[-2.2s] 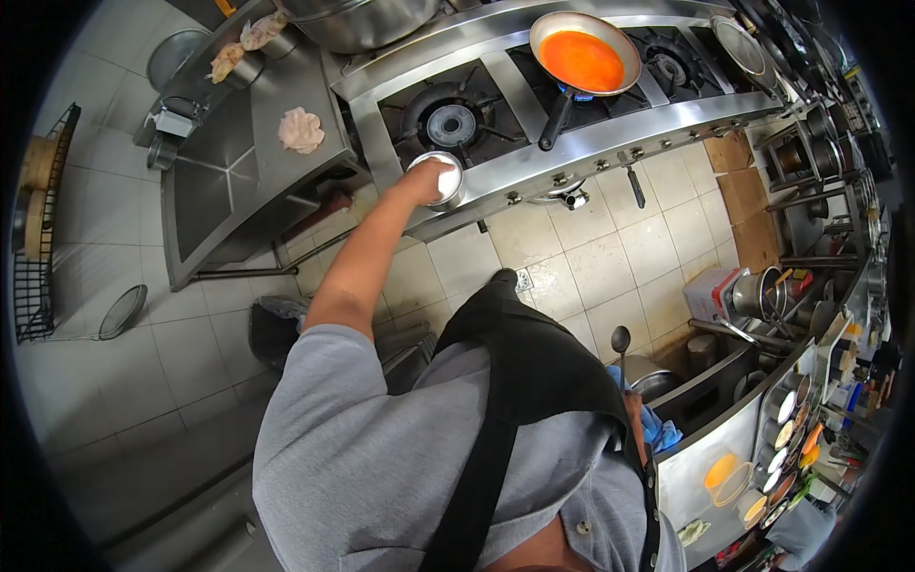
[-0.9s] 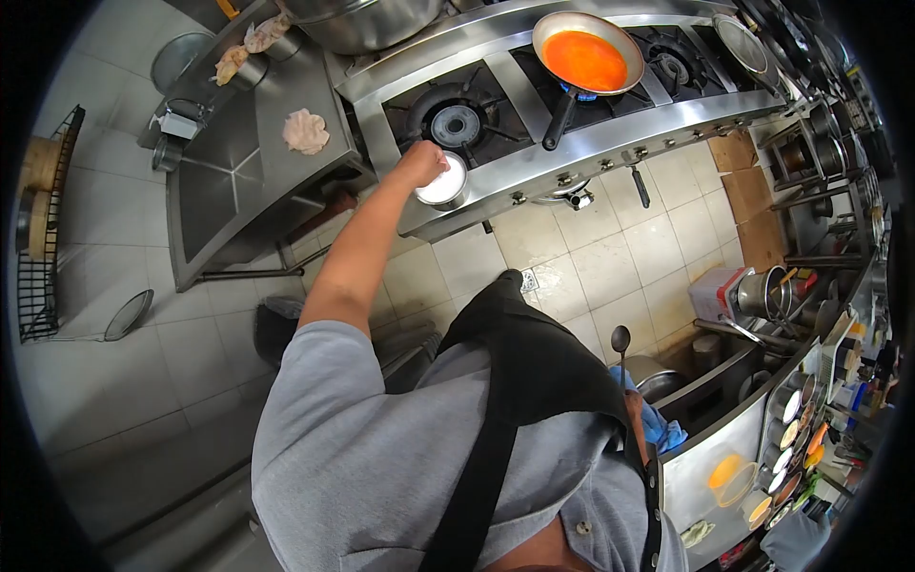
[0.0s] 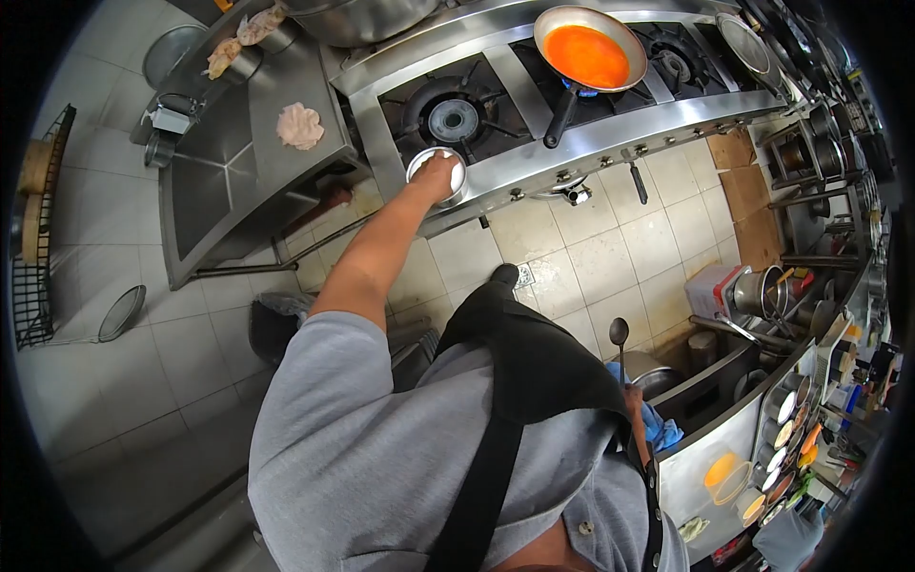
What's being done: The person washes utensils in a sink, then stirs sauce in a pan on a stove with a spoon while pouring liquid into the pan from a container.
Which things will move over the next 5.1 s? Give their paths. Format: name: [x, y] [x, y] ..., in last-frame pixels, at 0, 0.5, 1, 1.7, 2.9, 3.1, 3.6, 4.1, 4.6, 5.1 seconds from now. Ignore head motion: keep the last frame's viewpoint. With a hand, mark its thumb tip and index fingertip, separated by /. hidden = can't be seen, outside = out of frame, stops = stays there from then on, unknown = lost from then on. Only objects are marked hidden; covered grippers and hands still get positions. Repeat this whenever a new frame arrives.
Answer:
long metal spoon: [620, 357] [621, 362] [620, 360] [621, 363] [641, 344] [641, 319] [662, 228] [491, 170] [472, 171] [470, 173]
left hand: [444, 186]/[456, 164] [445, 178]/[450, 167] [437, 171]/[443, 168] [432, 161]/[439, 164] [419, 151]/[439, 151] [378, 122]/[390, 115] [308, 127]/[305, 119] [307, 174]/[293, 169] [369, 272]/[362, 269] [380, 292]/[375, 290]
right hand: [618, 389]/[615, 392] [617, 389]/[614, 395] [615, 390]/[613, 393] [619, 387]/[618, 391] [640, 374]/[638, 380] [641, 356]/[640, 364] [663, 287]/[652, 306] [543, 204]/[550, 214] [526, 187]/[538, 193] [523, 185]/[535, 193]

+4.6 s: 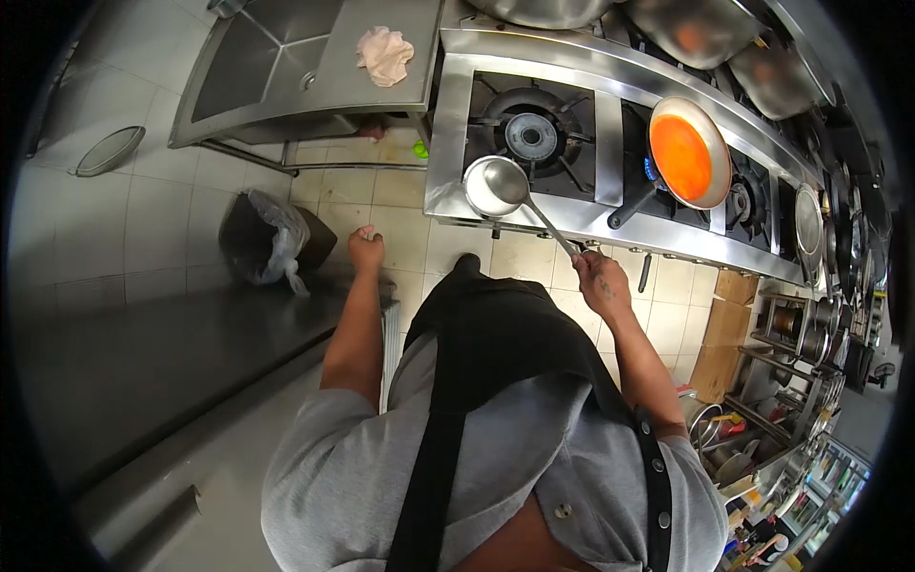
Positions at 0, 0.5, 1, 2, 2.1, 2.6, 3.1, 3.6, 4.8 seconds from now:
long metal spoon: [538, 213] [534, 212] [531, 215] [492, 152] [443, 111] outside [303, 32] [473, 118] [542, 217]
left hand: [377, 235]/[371, 229] [376, 258]/[372, 254] [374, 261]/[371, 258] [379, 263]/[376, 261] [381, 263]/[378, 260] [385, 267]/[380, 263] [389, 251]/[383, 247] [394, 246]/[388, 240] [460, 183]/[457, 182]
right hand: [577, 259]/[582, 267] [575, 254]/[580, 264] [570, 256]/[574, 267] [543, 191]/[545, 205] [504, 150]/[507, 160] [310, 2]/outside [321, 49]/[319, 54] [519, 175]/[511, 175] [585, 277]/[583, 260]

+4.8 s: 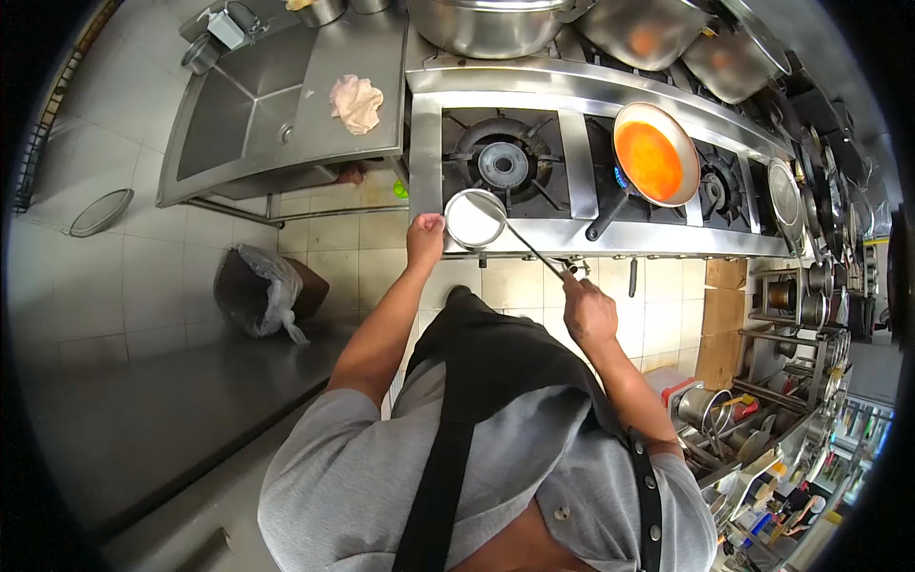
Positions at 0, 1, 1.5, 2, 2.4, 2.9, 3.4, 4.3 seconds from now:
long metal spoon: [522, 240] [687, 204] [688, 195] [683, 203] [677, 198] [663, 199] [687, 190] [703, 200]
left hand: [441, 219]/[439, 218] [432, 217]/[431, 222] [407, 339]/[407, 342] [391, 214]/[377, 202] [364, 87]/[365, 80] [354, 90]/[353, 88] [374, 152]/[371, 154] [460, 235]/[458, 238]
right hand: [570, 290]/[566, 275] [692, 245]/[692, 235] [697, 227]/[693, 220] [700, 235]/[701, 235] [693, 238]/[698, 232] [670, 228]/[668, 226] [697, 234]/[698, 229] [728, 235]/[723, 225]

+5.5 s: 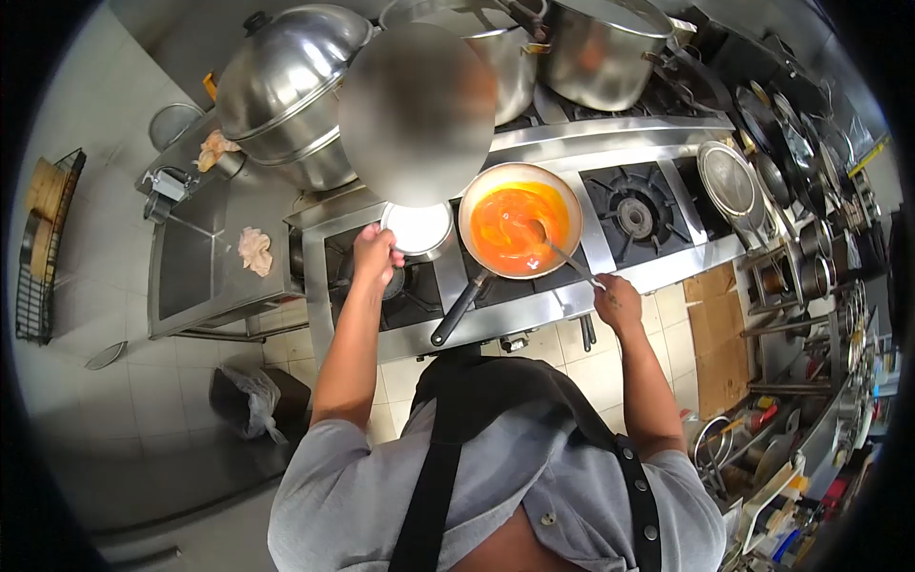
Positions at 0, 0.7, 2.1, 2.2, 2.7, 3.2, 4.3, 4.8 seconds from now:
small steel cup of white liquid: [417, 229] [484, 189] stops
left hand: [392, 234]/[387, 235] [463, 189]/[454, 190] [466, 180]/[458, 181] [466, 180]/[458, 182] unknown

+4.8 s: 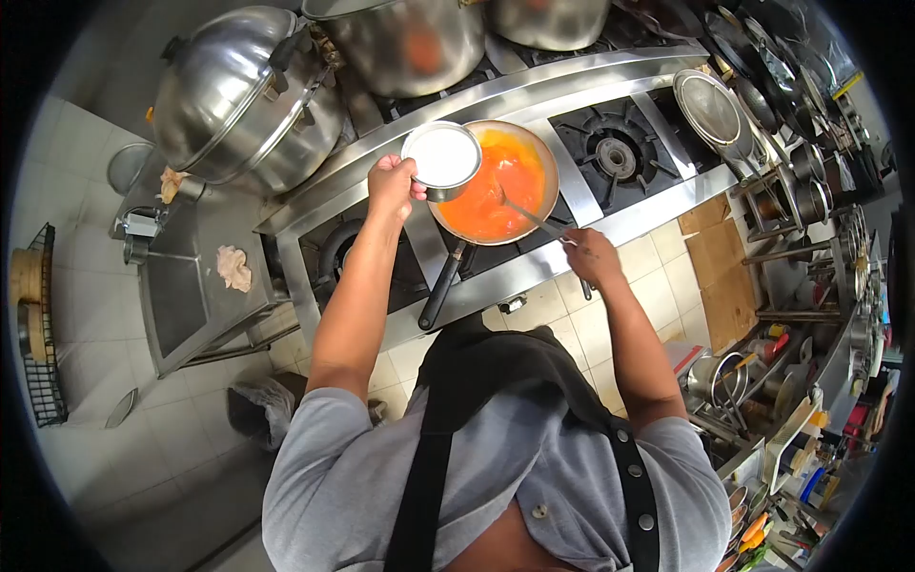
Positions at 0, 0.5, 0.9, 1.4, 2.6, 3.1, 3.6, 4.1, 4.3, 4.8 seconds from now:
small steel cup of white liquid: [440, 159] [442, 161] [444, 162] [448, 161] [446, 159] [447, 162] [432, 169] [386, 206] [375, 226] [351, 246]
long metal spoon: [533, 219] [536, 215] [542, 218] [544, 219] [540, 212] [544, 215] [541, 223] [540, 224] [534, 224] [533, 194]
left hand: [415, 164]/[405, 166] [416, 165]/[407, 167] [419, 164]/[409, 167] [423, 163]/[413, 164] [422, 161]/[413, 162] [422, 163]/[415, 166] [406, 180]/[399, 180] [360, 225]/[352, 226] [348, 246]/[340, 248] [329, 269]/[320, 273]

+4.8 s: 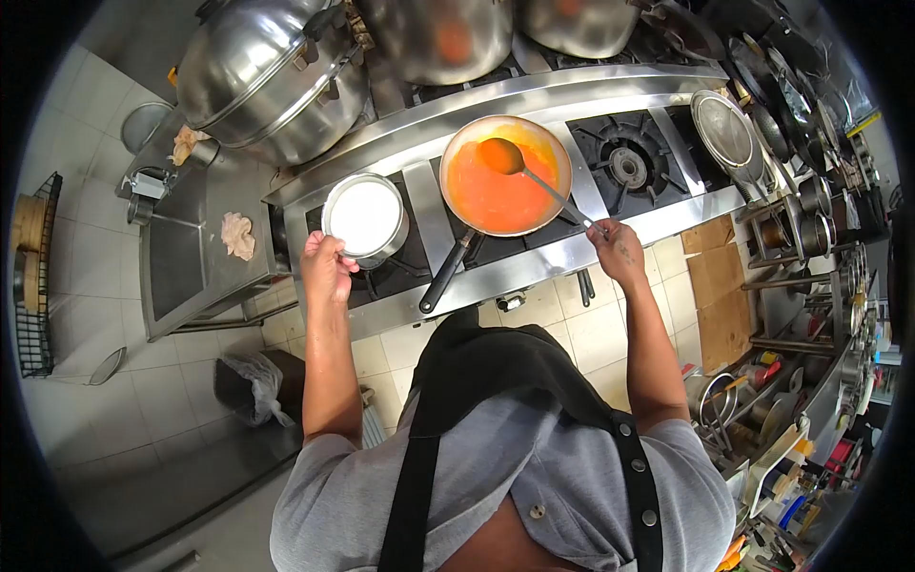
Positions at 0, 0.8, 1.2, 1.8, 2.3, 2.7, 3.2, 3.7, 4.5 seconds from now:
small steel cup of white liquid: [365, 217] [432, 167] [464, 155] [473, 150] stops
long metal spoon: [548, 189] [557, 215] [564, 211] [556, 212] [551, 211] [558, 217] [552, 214] stops
left hand: [339, 237]/[329, 240] [404, 177]/[396, 175] [439, 157]/[430, 156] [449, 151]/[441, 150] stops

